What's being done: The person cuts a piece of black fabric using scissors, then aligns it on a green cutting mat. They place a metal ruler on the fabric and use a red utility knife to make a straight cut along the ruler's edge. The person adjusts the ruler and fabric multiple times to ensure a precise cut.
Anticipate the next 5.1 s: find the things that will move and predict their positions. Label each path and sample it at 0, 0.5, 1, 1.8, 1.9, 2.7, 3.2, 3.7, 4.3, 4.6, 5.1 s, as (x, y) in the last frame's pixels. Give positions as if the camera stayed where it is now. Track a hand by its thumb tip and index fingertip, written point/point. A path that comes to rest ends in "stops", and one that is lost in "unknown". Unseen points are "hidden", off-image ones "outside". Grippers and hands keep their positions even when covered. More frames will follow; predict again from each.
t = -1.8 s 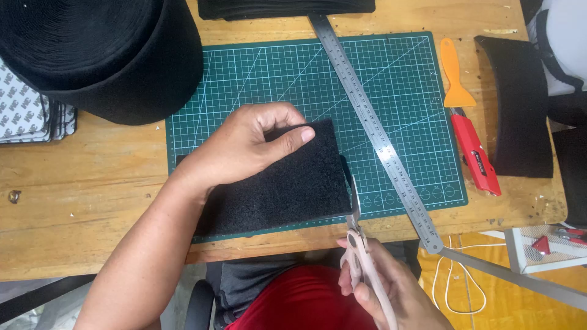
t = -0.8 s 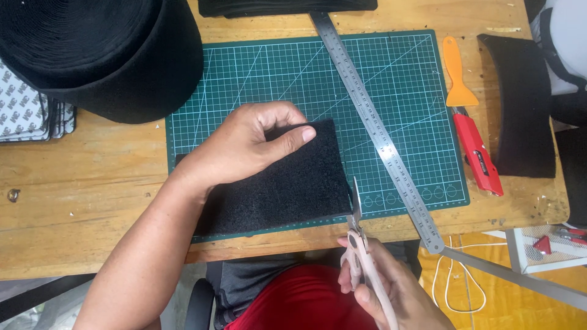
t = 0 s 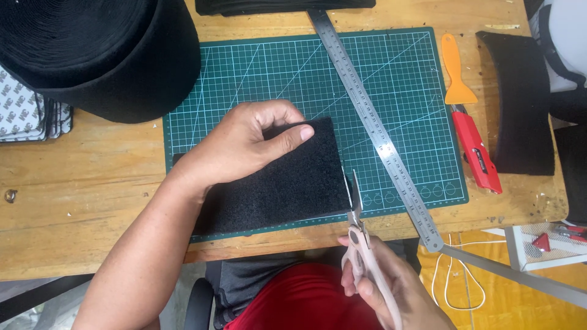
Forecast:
black rectangular fabric piece: (269, 181) (268, 181) (267, 179) (268, 179) (268, 179) (269, 179) (265, 177) (258, 174) (260, 168) (263, 166) (263, 156)
pale pink-handled scissors: (359, 240) (361, 249) (360, 246) (358, 241) (358, 241) (359, 240) (385, 228) (445, 138) (430, 104) (401, 107) (405, 104)
thin black fabric sliver: (347, 177) (347, 177) (347, 177) (347, 177) (347, 177) (347, 177) (347, 177) (347, 177) (347, 177) (347, 177) (322, 180)
left hand: (308, 133)/(302, 140) (307, 132)/(301, 140) (307, 130)/(301, 138) (307, 131)/(303, 139) (308, 131)/(302, 139) (308, 132)/(302, 139) (304, 125)/(298, 133) (283, 121)/(290, 120) (284, 112)/(294, 107) (282, 110)/(291, 103) (278, 98)/(288, 90)
right hand: (359, 281)/(336, 241) (367, 292)/(335, 245) (360, 289)/(339, 242) (357, 284)/(338, 239) (356, 284)/(338, 240) (359, 281)/(339, 244) (376, 262)/(363, 231) (429, 164)/(454, 160) (424, 138)/(454, 109) (382, 158)/(413, 130) (334, 201)/(321, 176)

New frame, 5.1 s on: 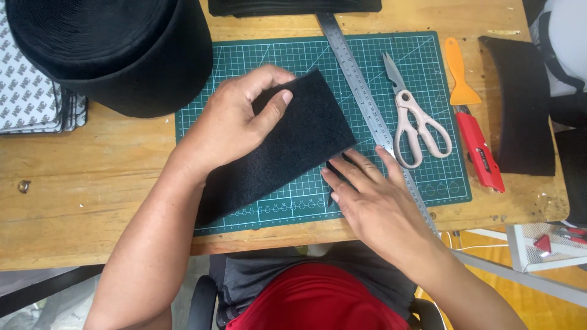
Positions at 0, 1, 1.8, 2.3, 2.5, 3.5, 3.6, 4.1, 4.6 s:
black rectangular fabric piece: (271, 149) (274, 162) (296, 166) (290, 168) (290, 168) (284, 177) (284, 177) (282, 177) (292, 176)
left hand: (287, 94)/(296, 87) (299, 109)/(307, 100) (245, 146)/(249, 130) (221, 158)/(213, 133) (220, 188)/(212, 162) (210, 202)/(192, 160) (209, 202)/(191, 159) (207, 206)/(185, 159) (215, 215)/(202, 170)
right hand: (337, 197)/(325, 172) (327, 253)/(320, 241) (370, 160)/(376, 159) (358, 169)/(372, 164) (358, 175)/(374, 154) (352, 199)/(344, 191) (350, 200)/(343, 191) (352, 198)/(344, 188) (368, 195)/(356, 188)

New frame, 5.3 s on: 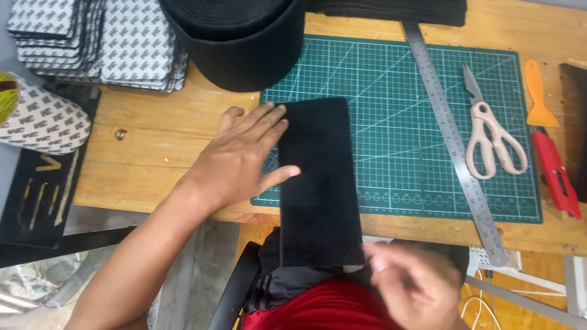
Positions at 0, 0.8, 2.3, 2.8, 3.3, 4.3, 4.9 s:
black rectangular fabric piece: (317, 182) (308, 156) (308, 156) (308, 156) (308, 156) (306, 132) (305, 131)
large roll of black fabric: (237, 35) (237, 35) (308, 29) (548, 72) (547, 75) (485, 75) (485, 75)
left hand: (298, 172)/(285, 121) (226, 47)/(183, 9) (282, 17)/outside (561, 54)/outside (513, 46)/(506, 26) (286, 101)/(289, 71) (279, 99)/(284, 60)
right hand: (379, 260)/(371, 247) (320, 193)/(323, 150) outside unknown

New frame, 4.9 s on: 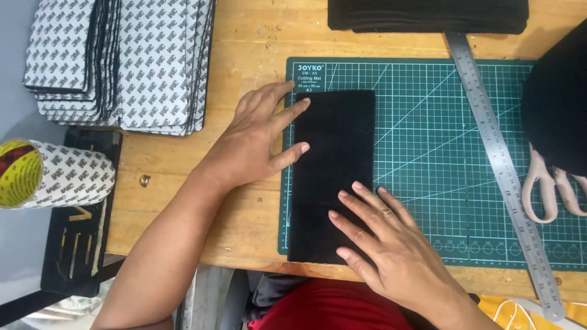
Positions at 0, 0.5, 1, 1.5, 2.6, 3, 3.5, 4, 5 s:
black rectangular fabric piece: (333, 174) (339, 172) (339, 168) (337, 167) (336, 160) stops
left hand: (305, 147)/(309, 102) (306, 145)/(305, 102) (307, 140)/(304, 97) (303, 139)/(302, 96) (304, 130)/(299, 90) (304, 130)/(300, 91) (303, 130)/(302, 94) (304, 129)/(302, 93) (300, 123)/(300, 90)
right hand: (340, 251)/(329, 214) (340, 255)/(327, 220) (338, 250)/(322, 223) (337, 250)/(322, 216) (348, 236)/(331, 209) (352, 234)/(331, 216) (351, 234)/(331, 216) (338, 241)/(324, 220) (326, 249)/(290, 237)

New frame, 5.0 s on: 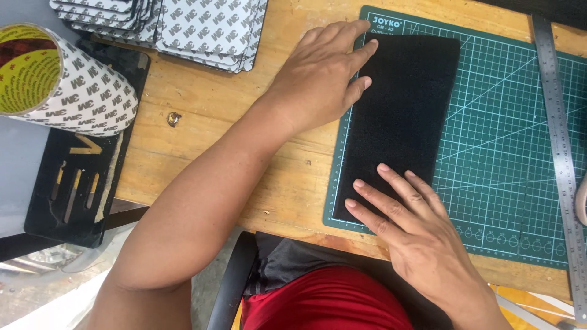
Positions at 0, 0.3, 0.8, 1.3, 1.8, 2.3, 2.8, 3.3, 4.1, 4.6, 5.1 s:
black rectangular fabric piece: (398, 128) (398, 127) (397, 128) (398, 128) (394, 131) (395, 130) (391, 138) (414, 136) (432, 123) (428, 150) (419, 154)
left hand: (368, 81)/(375, 43) (367, 82)/(374, 42) (367, 83)/(372, 43) (368, 80)/(375, 43) (372, 81)/(380, 37) (392, 91)/(404, 49) (438, 70)/(454, 20) (479, 51)/(482, 45) (385, 53)/(371, 31) (409, 170)/(406, 139) (451, 173)/(470, 139)
right hand: (383, 221)/(347, 203) (383, 221)/(347, 203) (382, 221)/(346, 203) (379, 223)/(348, 197) (406, 211)/(431, 172) (400, 224)/(417, 185) (408, 226)/(441, 180) (429, 214)/(456, 175) (480, 207)/(496, 180) (460, 218)/(489, 174) (425, 241)/(439, 202)

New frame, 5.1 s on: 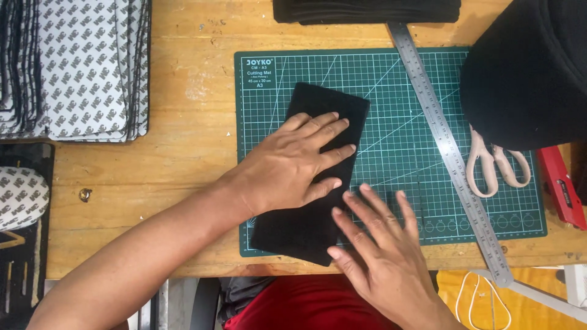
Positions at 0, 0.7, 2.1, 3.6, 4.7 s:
black rectangular fabric piece: (312, 172) (309, 174) (310, 170) (308, 188) (311, 177)
left hand: (340, 183)/(353, 147) (348, 172)/(350, 121) (347, 182)/(348, 120) (323, 113)/(322, 99) (312, 88)/(312, 85)
right hand: (328, 251)/(331, 214) (319, 278)/(319, 245) (315, 277)/(318, 252) (340, 233)/(365, 189) (353, 217)/(361, 207)

